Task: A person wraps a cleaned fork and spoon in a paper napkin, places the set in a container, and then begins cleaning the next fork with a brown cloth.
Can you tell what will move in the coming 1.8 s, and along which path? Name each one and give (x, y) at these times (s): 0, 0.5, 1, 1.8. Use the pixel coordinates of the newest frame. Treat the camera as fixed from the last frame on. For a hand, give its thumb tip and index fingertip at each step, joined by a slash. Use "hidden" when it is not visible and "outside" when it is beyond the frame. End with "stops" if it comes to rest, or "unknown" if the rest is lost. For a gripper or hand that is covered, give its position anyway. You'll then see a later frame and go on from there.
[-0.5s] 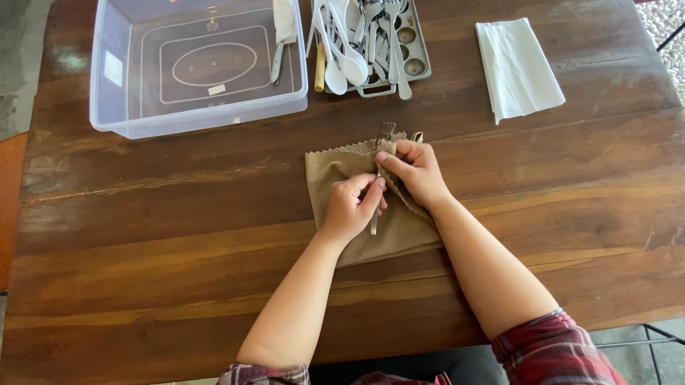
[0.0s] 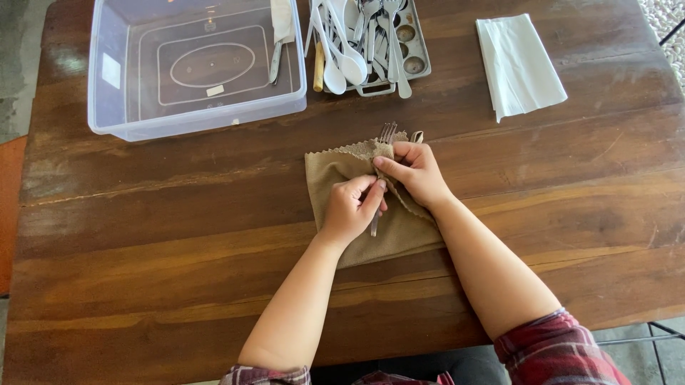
right hand: (370, 161)/(380, 169) (375, 157)/(383, 166) (396, 139)/(395, 147) (402, 137)/(397, 144)

